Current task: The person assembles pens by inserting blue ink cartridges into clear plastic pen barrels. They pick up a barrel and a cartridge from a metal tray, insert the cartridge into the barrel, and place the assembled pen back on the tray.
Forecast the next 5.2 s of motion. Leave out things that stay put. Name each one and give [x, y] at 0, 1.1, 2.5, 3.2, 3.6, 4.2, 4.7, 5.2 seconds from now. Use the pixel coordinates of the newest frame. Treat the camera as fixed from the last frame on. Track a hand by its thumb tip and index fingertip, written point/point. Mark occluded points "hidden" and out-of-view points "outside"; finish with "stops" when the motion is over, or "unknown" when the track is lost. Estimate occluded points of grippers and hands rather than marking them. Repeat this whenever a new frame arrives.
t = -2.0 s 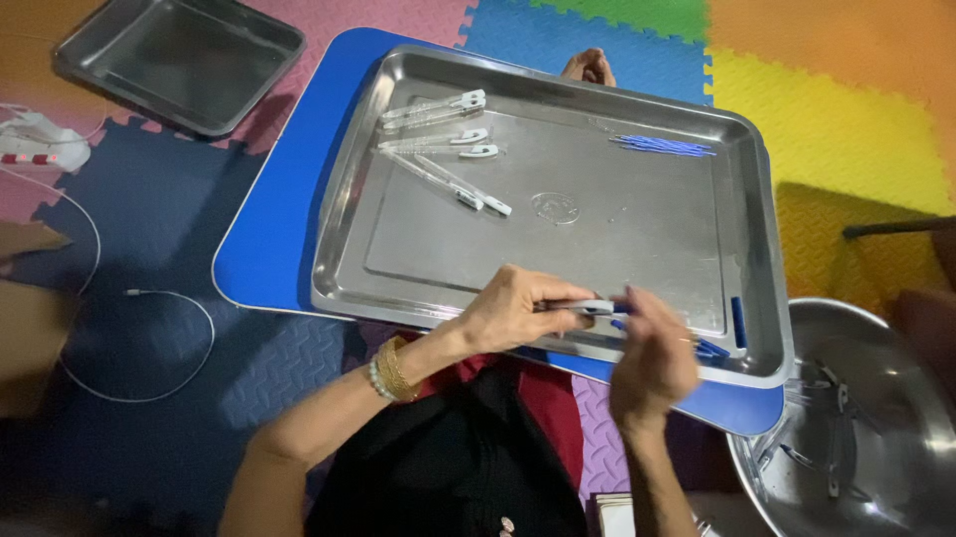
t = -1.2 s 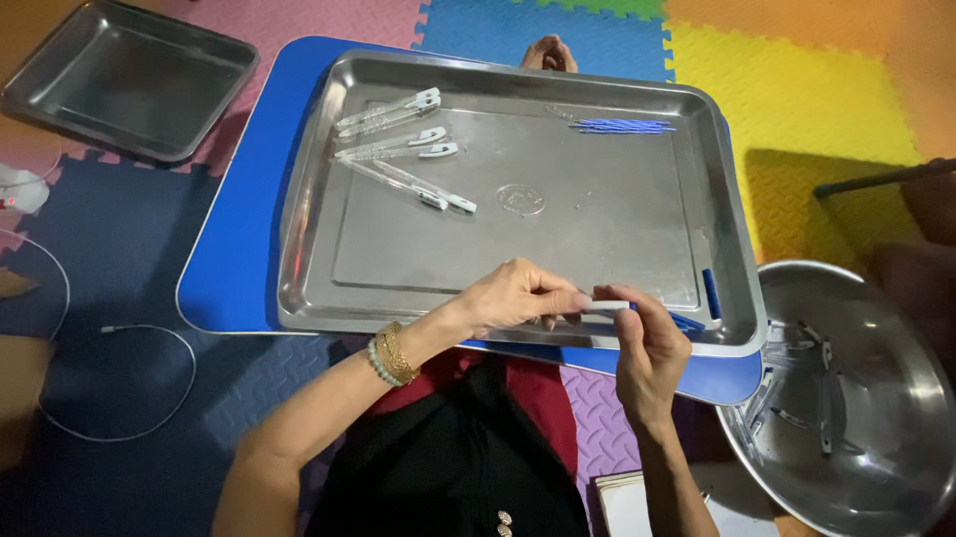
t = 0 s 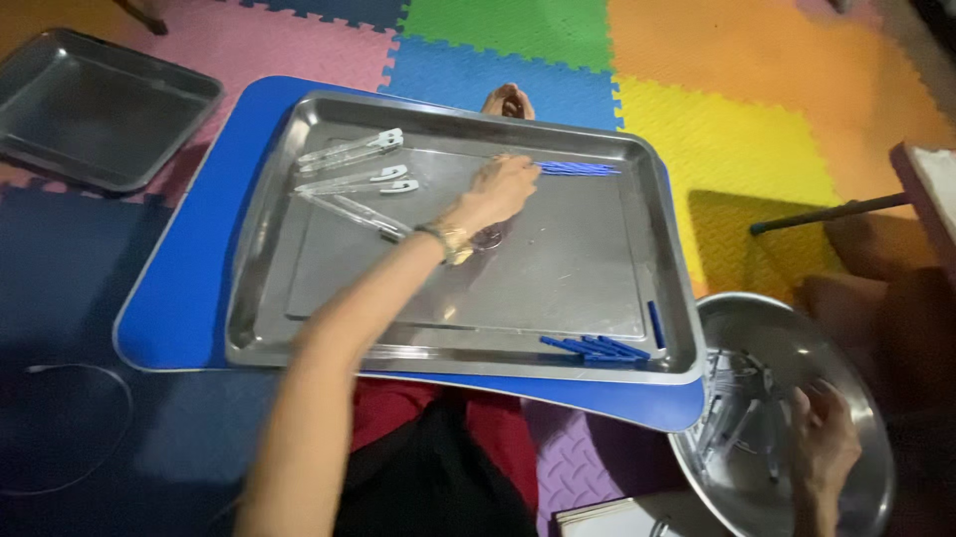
clear pen barrel with white clip: [356, 218] [356, 218] [356, 218] [356, 218] [356, 218] [356, 218] [365, 233] [373, 245]
clear pen barrel with white clip: [376, 216] [376, 216] [376, 216] [376, 216] [376, 216] [376, 216] [401, 231] [395, 248]
thin blue ink cartridge: hidden [557, 171] [519, 258] [514, 258] [515, 261] [511, 253] [500, 271] [482, 275]
thin blue ink cartridge: hidden [556, 172] [535, 253] [532, 255] [533, 255] [525, 251] [533, 253] [533, 253]
left hand: [528, 186]/[532, 183] [573, 265]/[566, 256] [489, 222]/[492, 214] [490, 220]/[491, 213] [491, 226]/[493, 217] [447, 223]/[450, 191] [406, 240]/[412, 232] [414, 256]/[418, 254]
right hand: [797, 392]/[816, 381] [574, 191]/[575, 170] [539, 282]/[537, 278] [534, 284]/[532, 279] [532, 283]/[529, 279] [516, 278]/[520, 273] [512, 289]/[512, 281] [504, 295]/[499, 286]

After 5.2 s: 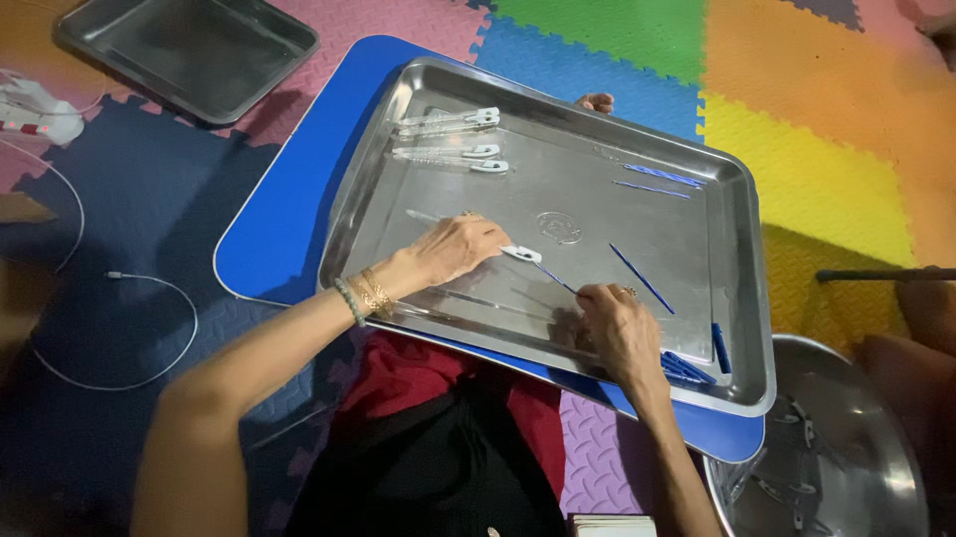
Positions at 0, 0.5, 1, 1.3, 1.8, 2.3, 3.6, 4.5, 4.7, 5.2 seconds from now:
clear pen barrel with white clip: [463, 233] [478, 249] [497, 266] [542, 278] [565, 273] [594, 282] [585, 309] [616, 327] stops
thin blue ink cartridge: [562, 282] [565, 288] [573, 285] [593, 293] hidden hidden hidden hidden hidden hidden
blue pen plunger: hidden hidden hidden hidden [683, 363] [694, 308] [657, 312] [673, 308] [667, 302] [656, 308]
left hand: [496, 250]/[500, 248] [518, 268]/[528, 263] [537, 278]/[550, 268] [575, 295]/[588, 280] [575, 268]/[603, 225] [608, 290]/[637, 262] [614, 322]/[636, 298] [621, 323]/[641, 309] [624, 316]/[645, 304] [626, 315]/[642, 314]
right hand: [581, 307]/[577, 296] [589, 304]/[585, 302] [592, 284]/[587, 272] [639, 279]/[647, 228] [681, 368]/[677, 353] [700, 320]/[693, 306] [674, 311]/[662, 294] [671, 304]/[690, 291] [660, 293]/[688, 284] [669, 302]/[660, 299]

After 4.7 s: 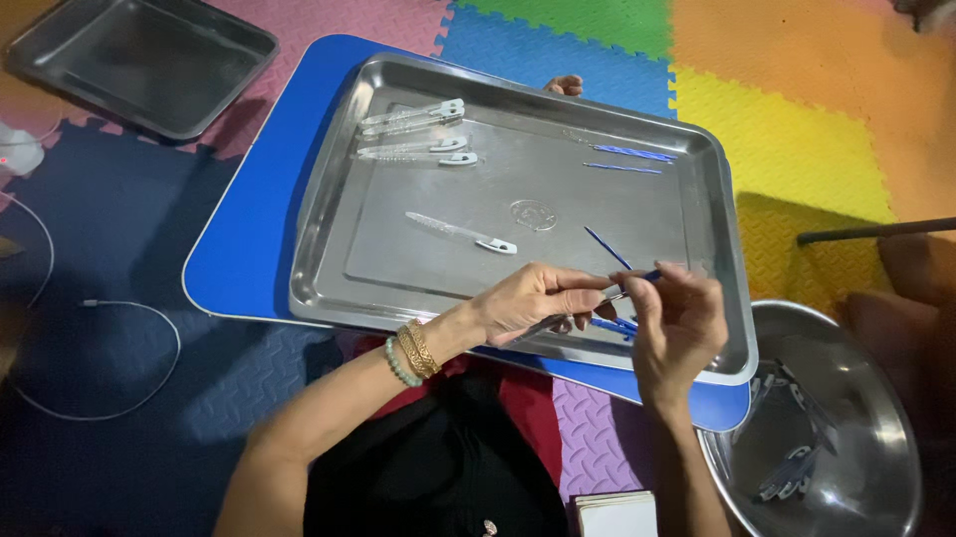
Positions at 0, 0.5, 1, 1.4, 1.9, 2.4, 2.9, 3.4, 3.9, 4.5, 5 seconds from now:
clear pen barrel with white clip: [565, 313] [565, 316] [548, 314] [548, 313] [551, 316] [557, 318] [562, 313] [559, 311] [535, 305] [521, 310] [520, 309]
blue pen plunger: [636, 280] [628, 288] [659, 285] [638, 289] [636, 296] [632, 302] [639, 300] [646, 298] [630, 298] [618, 309] [616, 307]
left hand: [597, 298]/[617, 284] [600, 297]/[617, 294] [581, 307]/[600, 310] [585, 305]/[606, 288] [590, 306]/[615, 290] [594, 308]/[621, 293] [596, 297]/[614, 295] [588, 318]/[605, 301] [572, 315]/[596, 294] [556, 319]/[585, 301] [558, 315]/[585, 293]
right hand: [629, 272]/[655, 261] [640, 280]/[631, 277] [712, 265]/[693, 270] [679, 266]/[666, 267] [661, 282]/[664, 281] [645, 288]/[653, 287] [637, 298]/[623, 287] [680, 282]/[673, 286] [682, 279]/[670, 296] [639, 311]/[646, 304] [642, 307]/[652, 305]

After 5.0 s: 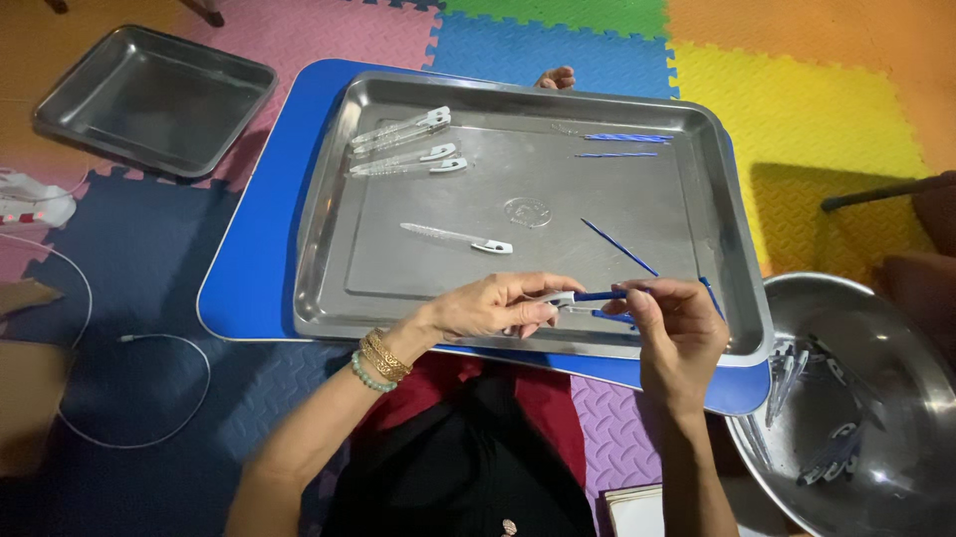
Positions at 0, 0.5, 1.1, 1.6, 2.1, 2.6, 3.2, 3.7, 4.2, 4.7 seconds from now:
clear pen barrel with white clip: [514, 306] [520, 308] [525, 308] [541, 308] [550, 296] [556, 299] [569, 295] [578, 297] stops
blue pen plunger: [606, 295] [611, 299] [613, 299] [621, 295] hidden hidden [637, 286] [640, 278] [640, 273] [640, 267]
left hand: [551, 308]/[578, 284] [557, 311]/[585, 288] [560, 317]/[592, 294] [574, 324]/[601, 293] [580, 311]/[602, 288] [569, 312]/[592, 293] [591, 309]/[610, 286] [591, 290]/[599, 298] [595, 285]/[602, 299] [592, 277]/[598, 297]
right hand: [633, 293]/[643, 289] [635, 293]/[650, 290] [637, 299]/[639, 294] [630, 294]/[647, 285] [615, 292]/[616, 287] [627, 288]/[621, 295] [633, 291]/[637, 259] [639, 292]/[652, 259] [645, 294]/[646, 267] [655, 283]/[647, 257]

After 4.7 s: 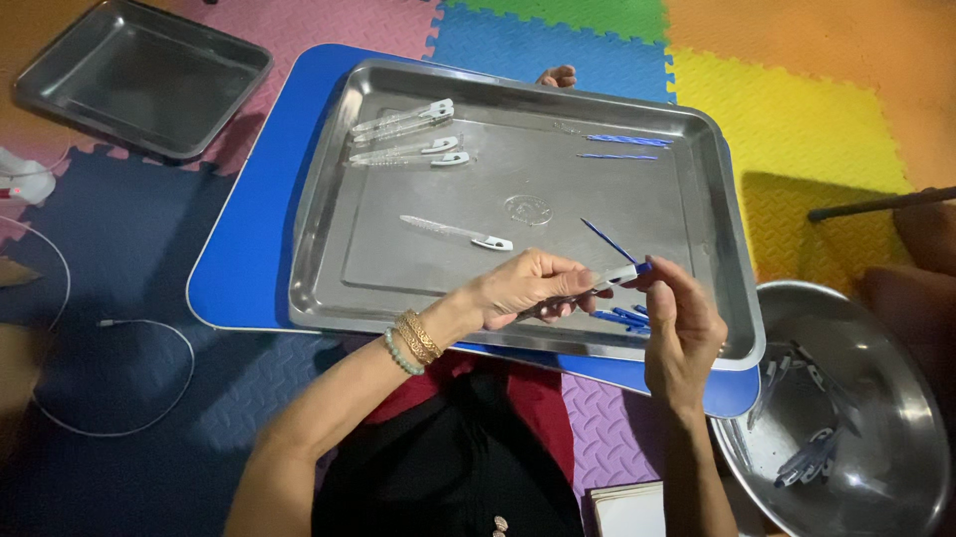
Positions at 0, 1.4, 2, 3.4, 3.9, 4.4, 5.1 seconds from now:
clear pen barrel with white clip: [456, 233] [456, 233] [462, 250] [471, 282] stops
thin blue ink cartridge: [615, 246] [615, 246] [615, 246] [662, 257] [599, 265] [576, 262] [572, 262]
left hand: [595, 277]/[600, 297] [522, 237]/[509, 229] [495, 262]/[490, 263] [479, 168]/[476, 156] [545, 197]/[545, 190] [552, 198]/[560, 196] [551, 208]/[557, 204]
right hand: [659, 286]/[651, 259] outside/[931, 359] [715, 279]/[715, 267] [679, 287]/[678, 277] [621, 295]/[620, 285] [605, 300]/[601, 295] [599, 299]/[596, 295]

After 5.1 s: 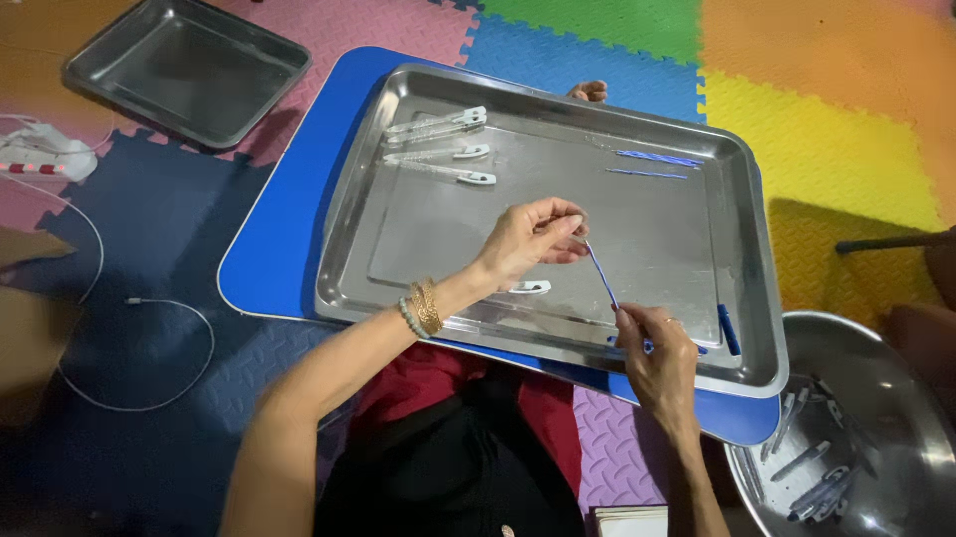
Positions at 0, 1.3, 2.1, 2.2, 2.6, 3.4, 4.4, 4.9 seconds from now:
clear pen barrel with white clip: [496, 288] [495, 290] [526, 306] [545, 311] [573, 292] [557, 289] [559, 304] [562, 315]
thin blue ink cartridge: [602, 276] [603, 303] [593, 319] [604, 317] hidden hidden hidden hidden
blue pen plunger: hidden hidden hidden hidden [629, 336] [611, 321] [646, 318] [648, 320]
left hand: [579, 221]/[585, 217] [508, 303]/[514, 283] [540, 308]/[551, 298] [554, 318]/[565, 303] [572, 296]/[587, 281] [590, 303]/[590, 299] [592, 312]/[607, 306] [585, 336]/[601, 314]
right hand: [621, 315]/[618, 311] [623, 321]/[618, 315] [626, 335]/[605, 324] [613, 325]/[602, 311] [634, 344]/[631, 331] [616, 340]/[619, 323] [666, 329]/[668, 320] [674, 318]/[674, 307]

